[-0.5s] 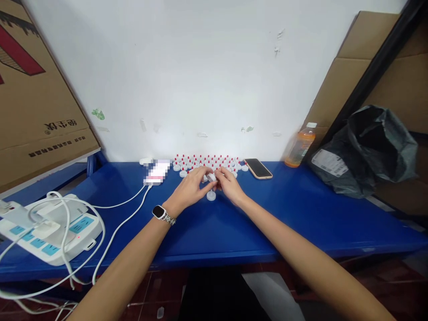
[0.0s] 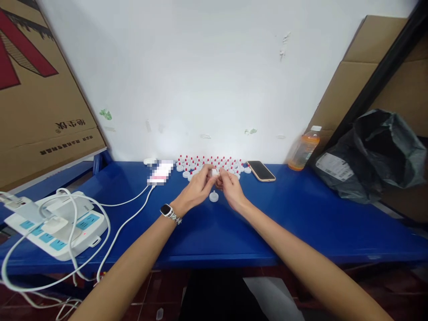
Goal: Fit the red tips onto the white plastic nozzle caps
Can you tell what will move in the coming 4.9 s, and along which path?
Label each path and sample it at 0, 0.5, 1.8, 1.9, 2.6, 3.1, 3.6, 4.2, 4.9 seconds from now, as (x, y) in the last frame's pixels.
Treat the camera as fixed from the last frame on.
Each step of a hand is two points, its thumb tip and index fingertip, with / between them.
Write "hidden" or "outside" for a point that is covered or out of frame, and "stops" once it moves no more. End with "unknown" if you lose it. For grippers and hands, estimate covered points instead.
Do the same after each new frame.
white plastic nozzle cap: (215, 172) (206, 178) hidden hidden hidden (206, 187) stops
white plastic nozzle cap: hidden hidden (211, 174) (212, 173) (209, 175) (200, 168) (207, 179) (208, 178) (218, 182)
left hand: (217, 176)/(218, 174) (209, 182)/(207, 175) (214, 180)/(215, 169) (214, 181)/(217, 168) (209, 165)/(204, 183) (198, 163)/(205, 169) (211, 182)/(210, 175) (214, 184)/(210, 178) (214, 213)/(205, 206)
right hand: (221, 167)/(224, 183) (214, 184)/(215, 186) (214, 168)/(217, 179) (216, 167)/(218, 180) (213, 171)/(213, 185) (224, 165)/(225, 181) (212, 175)/(212, 179) (214, 177)/(212, 177) (222, 181)/(220, 181)

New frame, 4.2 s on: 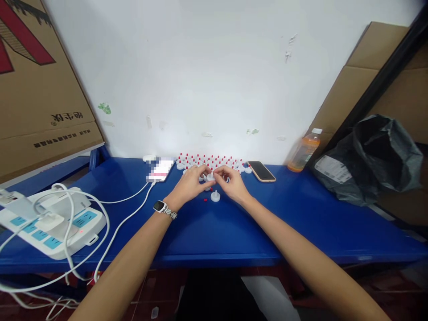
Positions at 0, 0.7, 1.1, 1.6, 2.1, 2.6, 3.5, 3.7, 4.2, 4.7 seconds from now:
white plastic nozzle cap: (211, 177) (223, 180) stops
white plastic nozzle cap: hidden hidden hidden hidden (198, 188) (199, 175) (196, 173) (190, 181) (195, 191) (200, 192)
left hand: (215, 183)/(211, 176) (216, 212)/(206, 204) (213, 200)/(208, 201) (212, 183)/(214, 182) (200, 187)/(196, 186) (205, 175)/(207, 175) (201, 178)/(199, 172) (194, 184)/(193, 180) (200, 190)/(197, 190) (205, 189)/(202, 189)
right hand: (216, 175)/(214, 176) (223, 180)/(221, 180) (231, 178)/(227, 176) (222, 188)/(221, 187) (220, 180)/(220, 182) (217, 174)/(225, 179) (228, 164)/(236, 176) (221, 186)/(228, 190) (220, 182)/(216, 181) (220, 187)/(219, 188)

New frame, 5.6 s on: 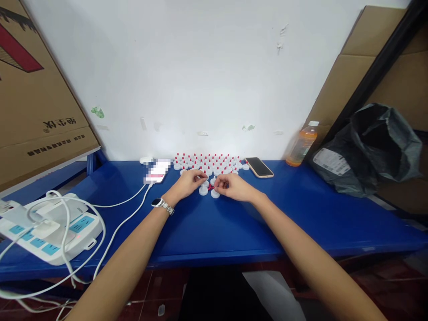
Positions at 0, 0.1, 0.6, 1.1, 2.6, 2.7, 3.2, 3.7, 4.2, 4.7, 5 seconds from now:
white plastic nozzle cap: hidden hidden hidden hidden (202, 168) (202, 168) (205, 167) (193, 169) (194, 171) (194, 177) (194, 185)
small red nozzle tip: hidden hidden hidden hidden hidden hidden hidden hidden (221, 195) (221, 195) (215, 187)
left hand: (207, 179)/(208, 179) (206, 179)/(206, 180) (203, 184)/(200, 185) (198, 176)/(194, 182) (206, 174)/(205, 166) (205, 173)/(206, 165) (204, 164)/(204, 170) (194, 163)/(193, 171) (198, 172)/(197, 169) (197, 175)/(195, 177) (198, 182)/(195, 182)
right hand: (217, 191)/(215, 191) (219, 191)/(217, 190) (214, 193)/(215, 191) (219, 177)/(217, 174) (207, 162)/(210, 169) (206, 162)/(212, 172) (207, 159)/(212, 173) (213, 174)/(221, 181) (214, 168)/(214, 175) (212, 175)/(212, 179) (226, 189)/(229, 189)

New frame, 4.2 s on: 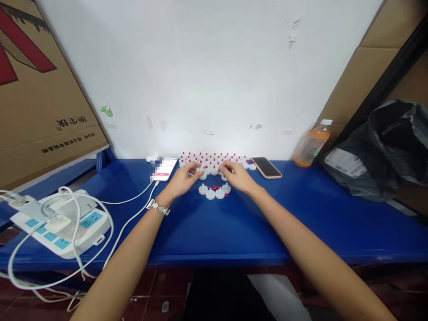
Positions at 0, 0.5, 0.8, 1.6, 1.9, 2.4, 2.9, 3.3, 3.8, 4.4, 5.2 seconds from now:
white plastic nozzle cap: (200, 170) (200, 176) (200, 184) (199, 184) (199, 184) hidden hidden hidden hidden hidden hidden
white plastic nozzle cap: hidden hidden hidden hidden (200, 171) (212, 166) (204, 167) (213, 173) (227, 185) stops
white plastic nozzle cap: hidden hidden hidden hidden hidden hidden hidden hidden (226, 176) (212, 170) (208, 166)
small red nozzle tip: (227, 195) (227, 195) (221, 187) (210, 168) hidden hidden hidden hidden hidden hidden hidden
left hand: (204, 171)/(203, 168) (203, 174)/(201, 176) (204, 181)/(201, 181) (197, 169)/(197, 172) (197, 171)/(196, 169) (215, 175)/(216, 162) (207, 169)/(205, 167) (215, 177)/(211, 170) (211, 173)/(210, 174) (217, 176)/(214, 163) (204, 158)/(207, 176)
right hand: (220, 168)/(220, 174) (218, 175)/(218, 178) (232, 189)/(236, 189) (207, 174)/(209, 172) (200, 166)/(203, 169) (216, 159)/(220, 175) (213, 173)/(218, 180) (217, 170)/(219, 172) (226, 173)/(227, 173) (216, 161)/(220, 168) (221, 155)/(226, 171)

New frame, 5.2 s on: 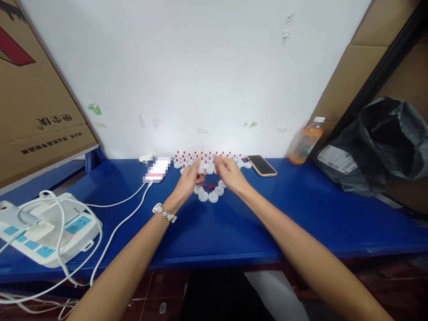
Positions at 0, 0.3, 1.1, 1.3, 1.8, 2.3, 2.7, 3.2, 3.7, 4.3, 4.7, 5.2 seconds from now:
white plastic nozzle cap: hidden hidden hidden hidden hidden hidden hidden hidden (212, 173) (223, 179) stops
white plastic nozzle cap: hidden hidden hidden hidden hidden hidden hidden hidden hidden (231, 174) (213, 167) (210, 166)
left hand: (199, 157)/(202, 175) (207, 167)/(204, 170) (211, 175)/(207, 169) (210, 173)/(205, 167) (208, 173)/(204, 174) (208, 173)/(204, 176) (206, 172)/(203, 175) (208, 173)/(203, 176) (205, 172)/(203, 176) (207, 172)/(205, 176) (215, 175)/(212, 163) (213, 174)/(213, 162)
right hand: (215, 154)/(222, 169) (221, 169)/(224, 175) (208, 168)/(210, 170) (213, 164)/(213, 167) (224, 170)/(223, 171) (222, 181)/(225, 179) (218, 176)/(221, 176) (225, 181)/(223, 181) (212, 171)/(213, 169) (232, 171)/(232, 171) (217, 162)/(221, 164) (213, 157)/(219, 173)

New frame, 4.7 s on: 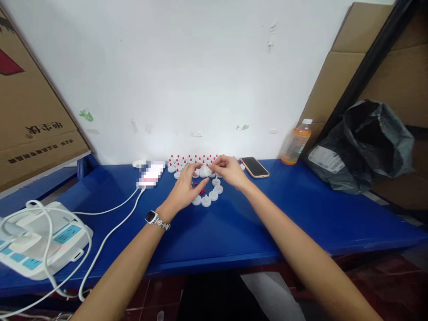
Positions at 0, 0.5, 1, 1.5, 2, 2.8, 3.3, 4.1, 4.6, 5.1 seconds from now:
left hand: (206, 179)/(204, 167) (204, 178)/(204, 166) (195, 167)/(193, 172) (198, 174)/(195, 170) (197, 175)/(196, 177) (202, 179)/(200, 165) (193, 163)/(193, 182) (196, 175)/(192, 170) (193, 173)/(190, 174) (196, 175)/(192, 165)
right hand: (209, 166)/(213, 168) (204, 162)/(211, 176) (205, 169)/(213, 180) (206, 171)/(205, 172) (211, 167)/(212, 168) (201, 165)/(209, 177) (201, 161)/(207, 175) (199, 169)/(200, 170) (205, 173)/(204, 171) (197, 165)/(200, 167)

